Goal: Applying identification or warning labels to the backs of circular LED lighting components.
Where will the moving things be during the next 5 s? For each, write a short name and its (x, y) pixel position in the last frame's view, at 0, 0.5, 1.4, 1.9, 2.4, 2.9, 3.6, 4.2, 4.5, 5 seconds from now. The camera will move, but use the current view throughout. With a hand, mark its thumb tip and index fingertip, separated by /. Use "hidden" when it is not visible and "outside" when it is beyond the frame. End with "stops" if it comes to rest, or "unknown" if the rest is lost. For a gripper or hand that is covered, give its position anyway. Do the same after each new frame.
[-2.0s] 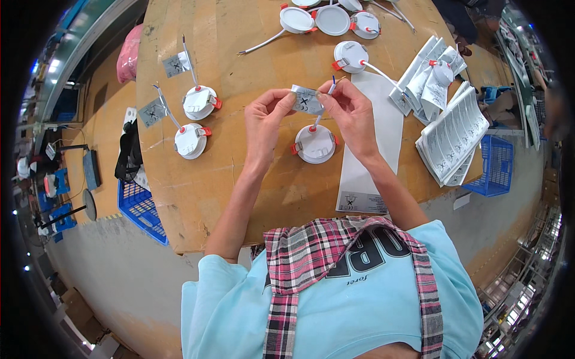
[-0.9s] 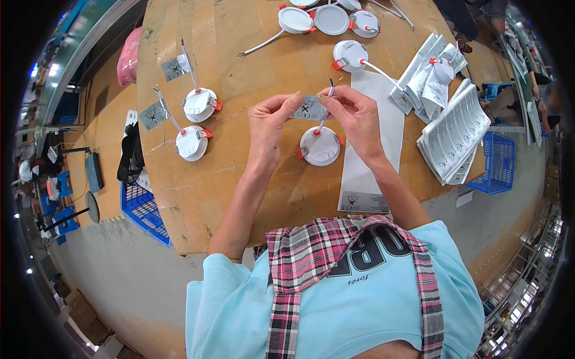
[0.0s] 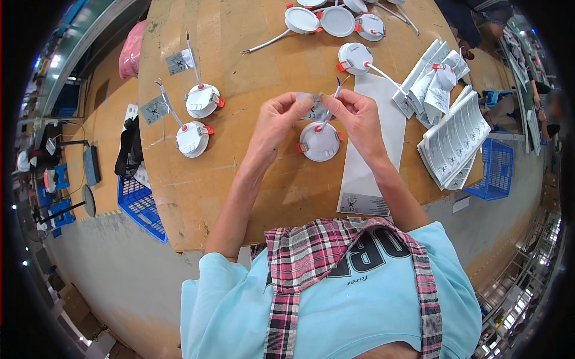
white round LED downlight with cable: (319, 141) (318, 148) (311, 139) (314, 138) (313, 137) (310, 147) (305, 147) (240, 114) (236, 110) (236, 110)
white round LED downlight with cable: (355, 58) (355, 58) (355, 58) (355, 58) (355, 58) (355, 58) (355, 58) (355, 58) (355, 58) (331, 123)
silver warning label: (314, 108) (315, 108) (307, 91) (318, 94) (315, 92) (301, 99) (300, 97) (215, 75) (213, 69) (213, 69)
left hand: (312, 100)/(314, 107) (304, 106)/(297, 116) (289, 94)/(288, 90) (320, 147)/(313, 121) (321, 145)/(312, 122) (317, 120)/(312, 120) (309, 123)/(307, 117) (262, 117)/(236, 95) (303, 124)/(285, 92) (343, 138)/(334, 107)
right hand: (324, 100)/(324, 112) (327, 100)/(324, 110) (323, 83)/(320, 93) (338, 76)/(328, 92) (323, 108)/(324, 107) (319, 102)/(323, 109) (317, 99)/(319, 106) (349, 86)/(339, 90) (397, 73)/(385, 71) (357, 81)/(347, 87)

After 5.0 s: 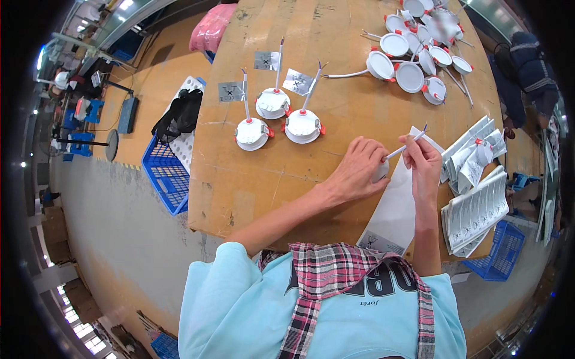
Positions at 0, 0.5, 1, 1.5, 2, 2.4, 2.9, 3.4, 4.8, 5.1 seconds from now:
white round LED downlight with cable: (379, 167) (361, 168) stops
white label backing sheet: (398, 197) (398, 197) (406, 199) (411, 188) (411, 178) (412, 179) (414, 176) (417, 170) (417, 199) (407, 189)
silver warning label: (381, 244) (381, 244) (381, 244) (385, 237) (385, 226) (386, 223) (386, 219) (388, 221) (492, 265) (434, 191)
left hand: (384, 183)/(386, 154) (369, 178)/(366, 145) (368, 227)/(367, 206) (380, 208)/(374, 194) (384, 197)/(382, 199) (387, 195)/(387, 194) (388, 195)/(388, 189) (390, 196)/(390, 190) (395, 208)/(388, 190) (360, 174)/(358, 165)
right hand: (413, 138)/(402, 140) (442, 138)/(432, 132) (407, 217)/(403, 212) (412, 209)/(408, 202) (402, 214)/(404, 208) (389, 221)/(395, 216) (390, 218)/(397, 216) (393, 219)/(401, 217) (509, 243)/(502, 245) (439, 164)/(436, 164)

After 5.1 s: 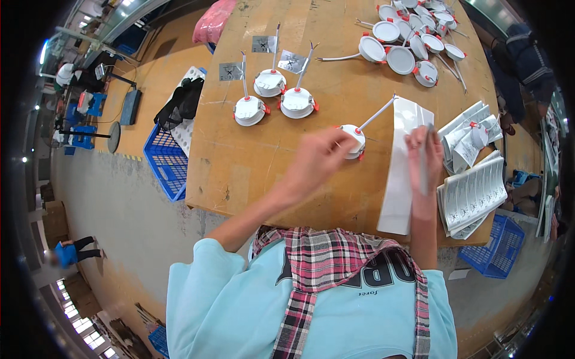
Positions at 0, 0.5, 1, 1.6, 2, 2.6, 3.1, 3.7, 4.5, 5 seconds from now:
silver warning label: (425, 162) (395, 154) (400, 155) (383, 159) (368, 143) (404, 148) (377, 138) (368, 123) stops
left hand: (348, 143)/(348, 136) (266, 52)/(270, 55) (276, 56)/(280, 57) (366, 147)/(360, 128) (374, 148)/(373, 144) (362, 167)/(345, 123) (367, 131)/(365, 130) (357, 112)/(356, 112) (355, 108)/(357, 111) (358, 112)/(363, 115)
right hand: (429, 136)/(425, 136) (404, 130)/(398, 134) (408, 135)/(404, 139) (387, 143)/(391, 139) (381, 147)/(385, 140) (406, 142)/(405, 142) (388, 144)/(390, 142) (379, 126)/(379, 126) (377, 126)/(376, 126) (381, 122)/(387, 115)

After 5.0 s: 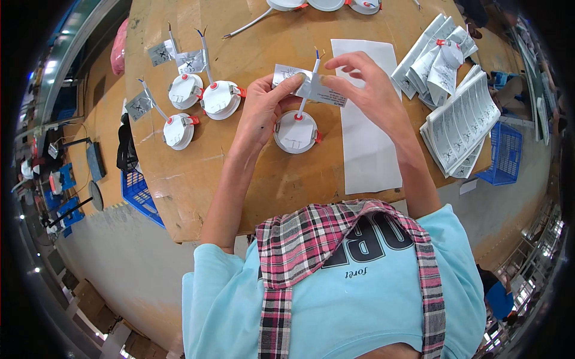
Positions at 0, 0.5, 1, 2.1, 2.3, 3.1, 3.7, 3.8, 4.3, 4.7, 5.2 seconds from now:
white round LED downlight with cable: (296, 132) (298, 133) (300, 131) (306, 130) (305, 131) (309, 128) (310, 126) (310, 126) (311, 125) (313, 125) (316, 123)
silver warning label: (310, 85) (321, 87) (322, 86) (317, 86) (313, 82) (315, 75) stops
left hand: (295, 77)/(303, 77) (299, 79)/(291, 71) (301, 87)/(287, 73) (316, 77)/(329, 64) (312, 70)/(323, 61) (303, 65)/(310, 65) (301, 65)/(308, 66) (301, 65)/(307, 66) (304, 65)/(308, 68) (304, 68)/(308, 68) (303, 70)/(308, 67)
right hand: (326, 79)/(333, 66) (312, 79)/(325, 82) (321, 77)/(331, 79) (327, 97)/(328, 84) (326, 95)/(323, 82) (335, 77)/(336, 76) (336, 72)/(336, 71) stops

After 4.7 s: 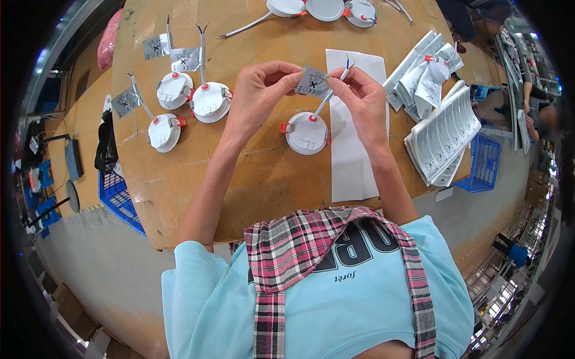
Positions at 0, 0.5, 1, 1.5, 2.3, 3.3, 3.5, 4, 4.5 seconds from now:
white round LED downlight with cable: (306, 133) (309, 132) (310, 133) (310, 134) (309, 136) (307, 120) (306, 116) (294, 124) (305, 101)
silver warning label: (313, 82) (312, 83) (310, 84) (311, 83) (308, 87) (312, 85) (306, 82) (297, 70) (318, 70)
left hand: (300, 76)/(302, 75) (299, 78)/(303, 75) (289, 77)/(301, 74) (282, 77)/(296, 73) (298, 69)/(301, 81) (307, 70)/(307, 77) (307, 68)/(306, 76) (284, 59)/(286, 61) (307, 58)/(305, 59)
right hand: (332, 81)/(329, 79) (331, 80)/(329, 80) (328, 82)/(327, 83) (329, 81)/(326, 82) (325, 89)/(325, 88) (319, 83)/(325, 73) (320, 86)/(325, 78) (342, 136)/(346, 130) (326, 83)/(323, 58)

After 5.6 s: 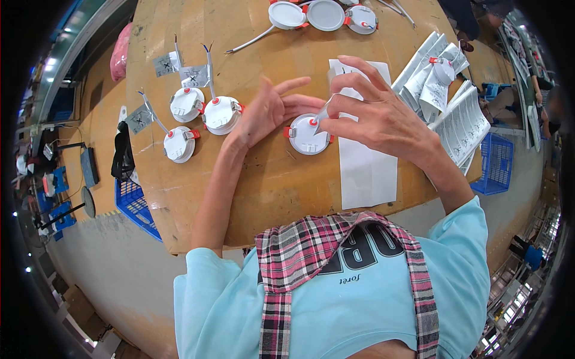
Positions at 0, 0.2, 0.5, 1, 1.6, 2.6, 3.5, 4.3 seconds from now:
white round LED downlight with cable: (309, 134) (308, 147) (307, 150) (308, 151) (313, 152) (317, 145) (318, 141) (314, 136)
silver warning label: (323, 117) (317, 129) (319, 125) (322, 120) (344, 117) (334, 103) (329, 96) (326, 93)
left hand: (289, 85)/(313, 82) (314, 126)/(320, 95) (314, 128)/(322, 108) (315, 134)/(313, 108) (325, 109)/(336, 91) (322, 94)/(324, 97) (313, 92)/(321, 86) (310, 89)/(316, 84)
right hand: (344, 125)/(335, 123) (341, 128)/(331, 126) (329, 129)/(311, 118) (365, 113)/(365, 82) (344, 127)/(345, 124) (349, 108)/(350, 105) (347, 95)/(348, 94) (353, 95)/(362, 73)

